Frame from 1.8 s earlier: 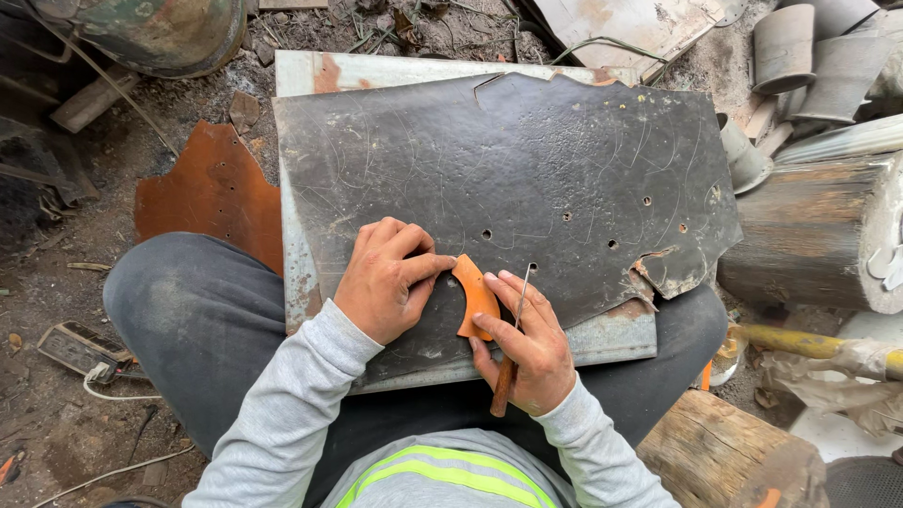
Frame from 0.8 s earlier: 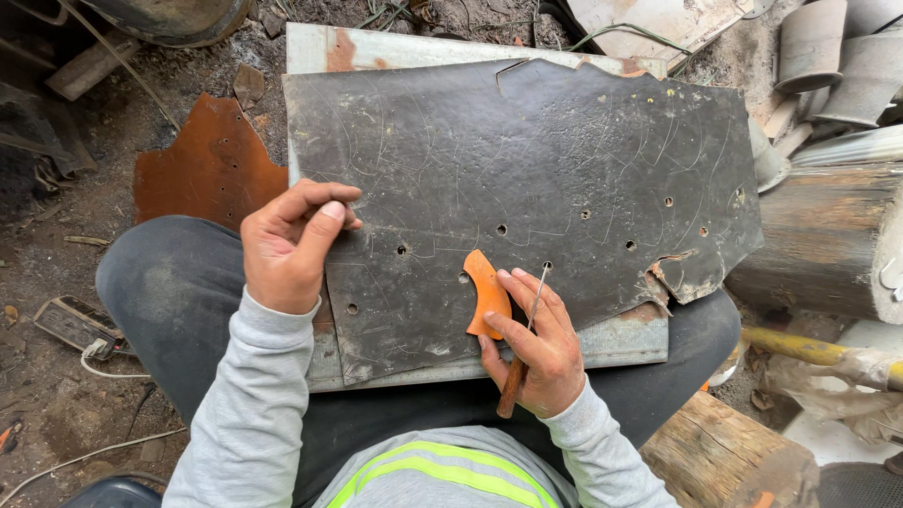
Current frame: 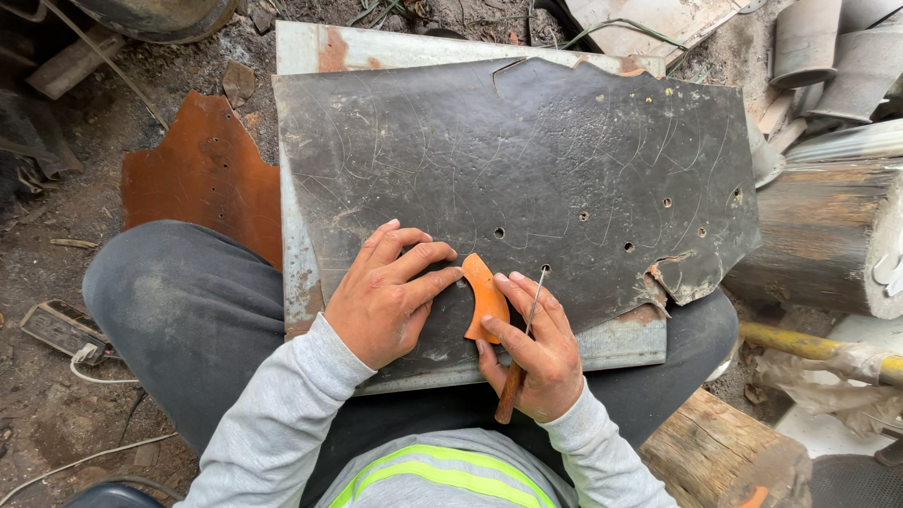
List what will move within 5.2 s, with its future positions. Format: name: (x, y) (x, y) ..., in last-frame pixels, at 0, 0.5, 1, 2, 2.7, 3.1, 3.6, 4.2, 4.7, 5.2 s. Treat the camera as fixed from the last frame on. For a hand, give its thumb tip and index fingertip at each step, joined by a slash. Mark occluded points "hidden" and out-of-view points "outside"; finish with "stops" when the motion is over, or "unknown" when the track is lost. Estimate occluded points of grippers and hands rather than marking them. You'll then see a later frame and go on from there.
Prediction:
wooden-handled awl: (521, 353) (521, 354) (518, 353) (506, 358) (506, 355) (505, 353) (505, 350) (559, 302) (553, 306) (544, 379)
left hand: (428, 296)/(459, 267) (427, 296)/(459, 268) (425, 298)/(461, 266) (427, 296)/(461, 265) (425, 296)/(459, 265) (429, 296)/(460, 265) (444, 321)/(472, 282) (468, 341)/(483, 293) (461, 347)/(474, 303) (463, 342)/(478, 303)
right hand: (482, 343)/(485, 319) (484, 343)/(487, 318) (480, 343)/(484, 320) (463, 345)/(471, 320) (462, 346)/(472, 319) (463, 343)/(473, 317) (464, 339)/(474, 315) (534, 278)/(515, 264) (527, 283)/(504, 278) (524, 346)/(511, 337)

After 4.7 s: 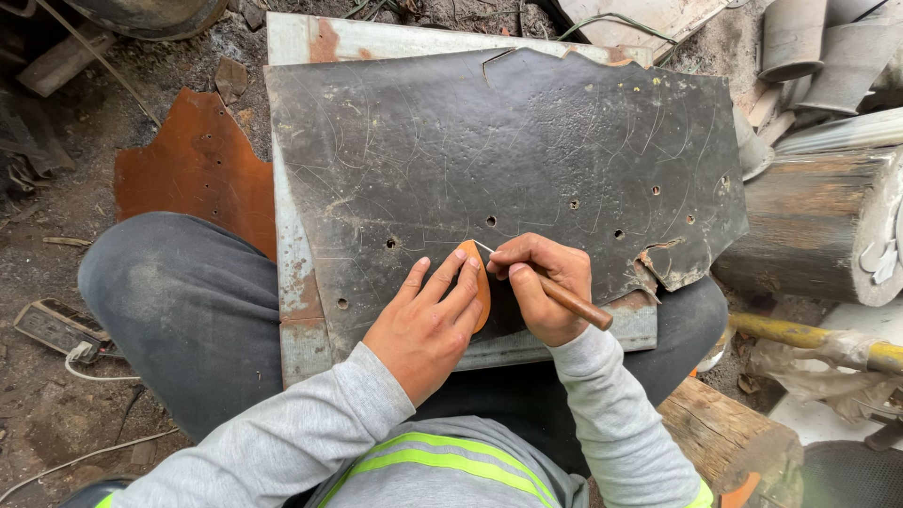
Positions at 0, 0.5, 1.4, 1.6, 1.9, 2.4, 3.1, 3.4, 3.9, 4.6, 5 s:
small curved orange template: (480, 284) (477, 285) (475, 285) (479, 281) (479, 280) (479, 281) (481, 281) (484, 282) (473, 248) (479, 260) (473, 285)
wooden-handled awl: (547, 286) (540, 358) (522, 302) (523, 301) (566, 280) (547, 271) (517, 396) (514, 379) (565, 240) (509, 221) (489, 224)
left hand: (458, 330)/(469, 287) (459, 325)/(473, 287) (457, 322)/(468, 280) (461, 320)/(472, 277) (462, 316)/(470, 274) (454, 321)/(467, 284) (457, 318)/(472, 283) (460, 314)/(474, 279) (493, 322)/(482, 289) (520, 331)/(512, 291) (523, 332)/(512, 297)
right hand: (522, 264)/(499, 260) (520, 326)/(507, 318) (487, 325)/(498, 282) (488, 323)/(499, 282) (555, 276)/(537, 238) (514, 248)/(500, 244) (505, 357)/(494, 351) (500, 361)/(493, 354) (520, 233)/(513, 221) (470, 239)/(476, 248) (454, 242)/(475, 252)

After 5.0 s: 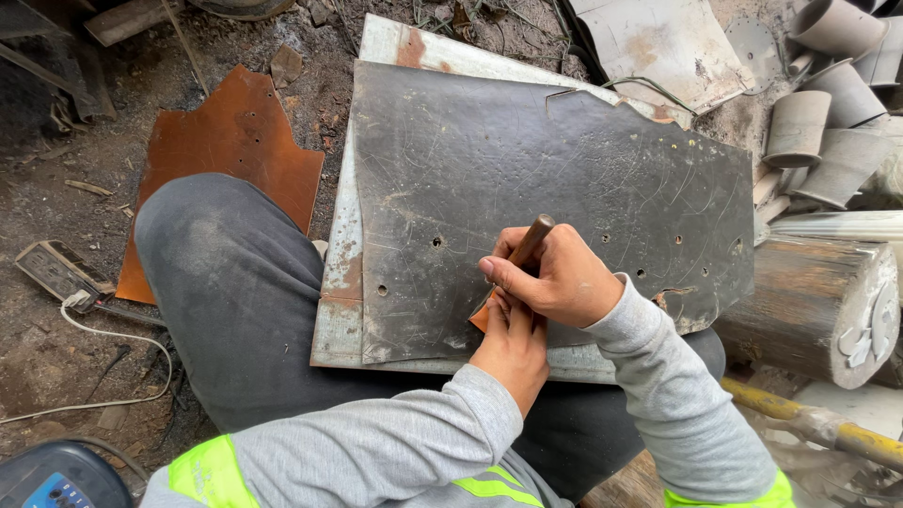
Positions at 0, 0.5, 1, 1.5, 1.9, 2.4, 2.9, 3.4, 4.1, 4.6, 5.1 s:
small curved orange template: (484, 310) (484, 311) (489, 311) (502, 288) (500, 280) (497, 279) (492, 270) (495, 311) (492, 316) (373, 299) (370, 330)
wooden-handled awl: (519, 255) (515, 251) (512, 249) (525, 234) (567, 216) (547, 215) (670, 232) (528, 399) (643, 451) (730, 391) (743, 318)
large scratched black sheet with holes: (535, 223) (535, 223) (535, 223) (535, 223) (535, 223) (535, 223) (535, 223) (535, 223) (535, 223) (535, 223) (512, 225)
left hand: (526, 365)/(520, 329) (524, 367)/(519, 334) (523, 364)/(519, 329) (521, 353)/(511, 320) (523, 362)/(510, 331) (512, 349)/(509, 319) (505, 337)/(499, 313) (468, 316)/(477, 305) (467, 319)/(476, 307) (364, 338)/(354, 296) (340, 324)/(350, 324)
right hand: (485, 267)/(500, 279) (483, 267)/(502, 274) (483, 266)/(503, 269) (493, 242)/(509, 242) (535, 228)/(542, 224) (518, 221)/(522, 234) (655, 220)/(636, 228) (508, 387)/(503, 372) (620, 432)/(601, 418) (724, 359)/(715, 339) (734, 293)/(742, 287)

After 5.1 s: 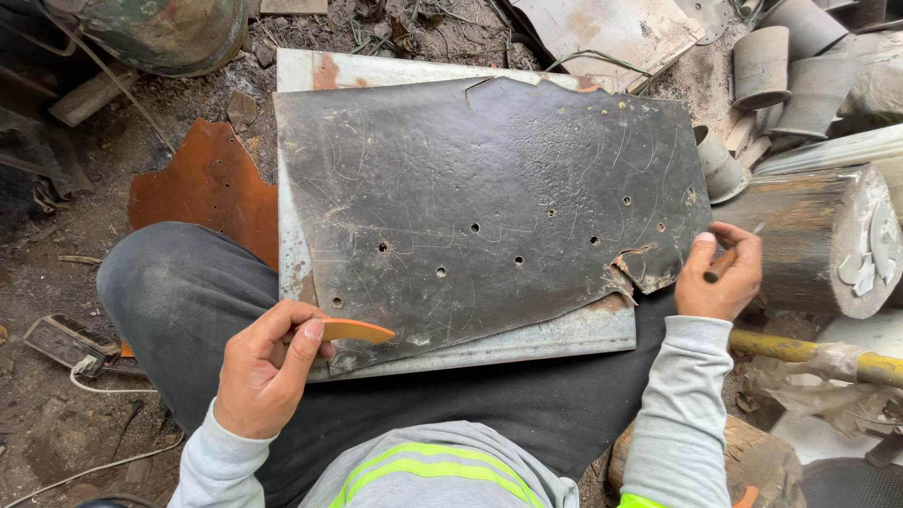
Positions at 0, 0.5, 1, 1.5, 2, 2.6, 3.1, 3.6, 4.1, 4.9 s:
small curved orange template: (348, 329) (341, 310) (453, 305) (489, 283) stops
wooden-handled awl: (724, 261) (735, 264) (736, 268) (517, 314) stops
left hand: (318, 327)/(329, 326) (309, 296)/(321, 298) (469, 278)/(469, 264) (484, 240)/(481, 227) (441, 274)/(462, 255) (444, 271)/(459, 253) (441, 266)/(459, 245) (438, 272)/(459, 255) (437, 273)/(458, 258) (446, 293)/(470, 258)
right hand: (712, 238)/(719, 231) (721, 247)/(719, 242) (722, 246)/(724, 236) (473, 324)/(495, 292) (479, 331)/(497, 296) (477, 328)/(493, 292) (476, 328)/(494, 294) (476, 329)/(494, 293) (479, 329)/(493, 297) (479, 332)/(490, 302)

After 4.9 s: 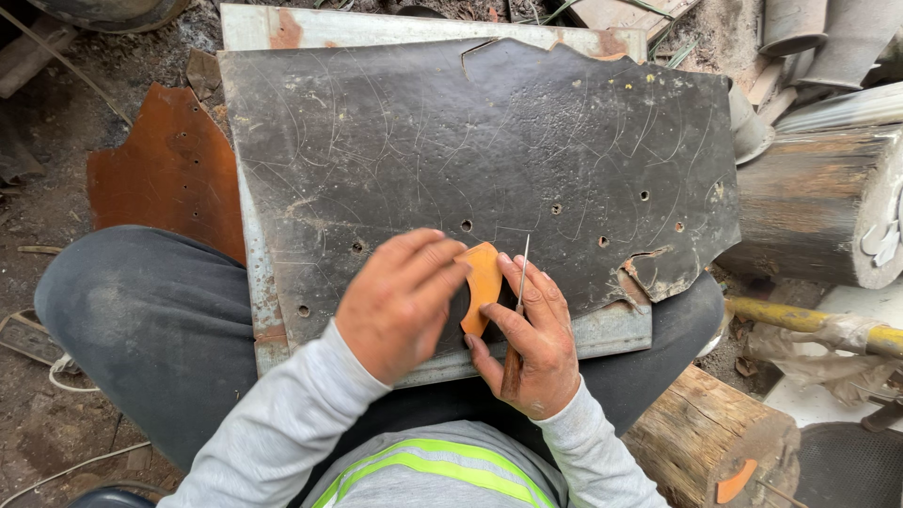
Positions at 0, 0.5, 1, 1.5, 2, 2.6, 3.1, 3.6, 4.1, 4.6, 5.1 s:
small curved orange template: (483, 286) (489, 281) (491, 281) (491, 283) (482, 286) (481, 285) (487, 282) (487, 272) stops
wooden-handled awl: (516, 323) (518, 322) (518, 321) (519, 320) (517, 321) (515, 319) (560, 300) (577, 253) (569, 256) (553, 342) (565, 422)
left hand: (436, 301)/(462, 263) (467, 330)/(481, 295) (465, 328)/(478, 300) (464, 332)/(480, 297) (387, 258)/(405, 227) (437, 320)/(469, 283) (462, 323)/(481, 283) (473, 327)/(470, 298) (469, 326)/(471, 296) (468, 316)/(486, 285) (474, 321)/(489, 288)
right hand: (474, 337)/(485, 305) (479, 334)/(492, 303) (477, 333)/(490, 301) (477, 333)/(489, 299) (474, 335)/(488, 305) (472, 334)/(485, 301) (584, 312)/(546, 262) (547, 238)/(530, 237) (534, 245)/(518, 248) (531, 312)/(522, 305) (537, 385)/(524, 374)

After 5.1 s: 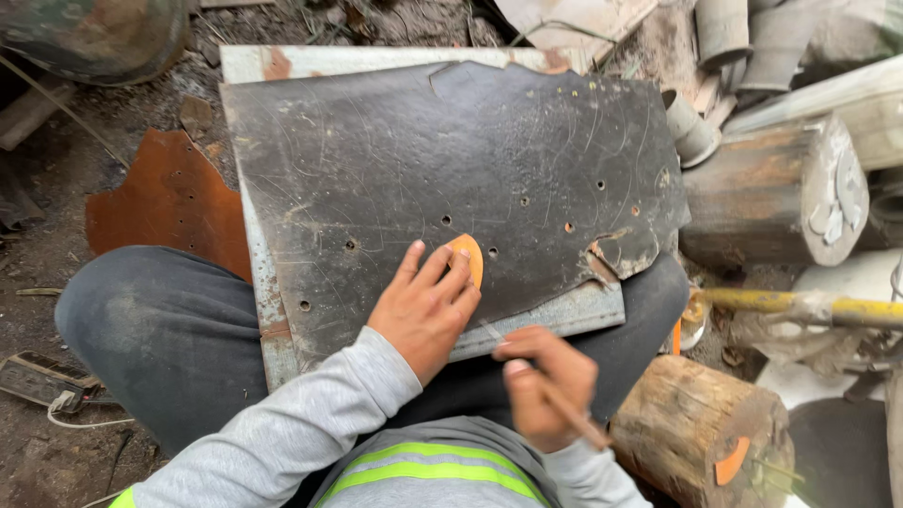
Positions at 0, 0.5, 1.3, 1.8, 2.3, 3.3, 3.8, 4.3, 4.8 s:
small curved orange template: (471, 264) (455, 253) (460, 254) (464, 265) (464, 283) (462, 245) (472, 266) (475, 260) (471, 258)
wooden-handled awl: (547, 389) (479, 181) (522, 189) (518, 219) (474, 226) (614, 237) (509, 365) (514, 364) (528, 356)
left hand: (458, 311)/(469, 279) (475, 309)/(460, 287) (475, 316)/(464, 288) (509, 312)/(493, 276) (514, 323)/(503, 292) (490, 307)/(482, 300) (456, 301)/(456, 288) (455, 291)/(457, 277) (452, 297)/(456, 281)
right hand: (519, 360)/(506, 350) (453, 209)/(451, 214) (493, 207)/(491, 212) (487, 243)/(486, 235) (450, 253)/(465, 260) (587, 228)/(573, 225) (489, 352)/(483, 342) (491, 350)/(486, 344) (510, 346)/(505, 342)

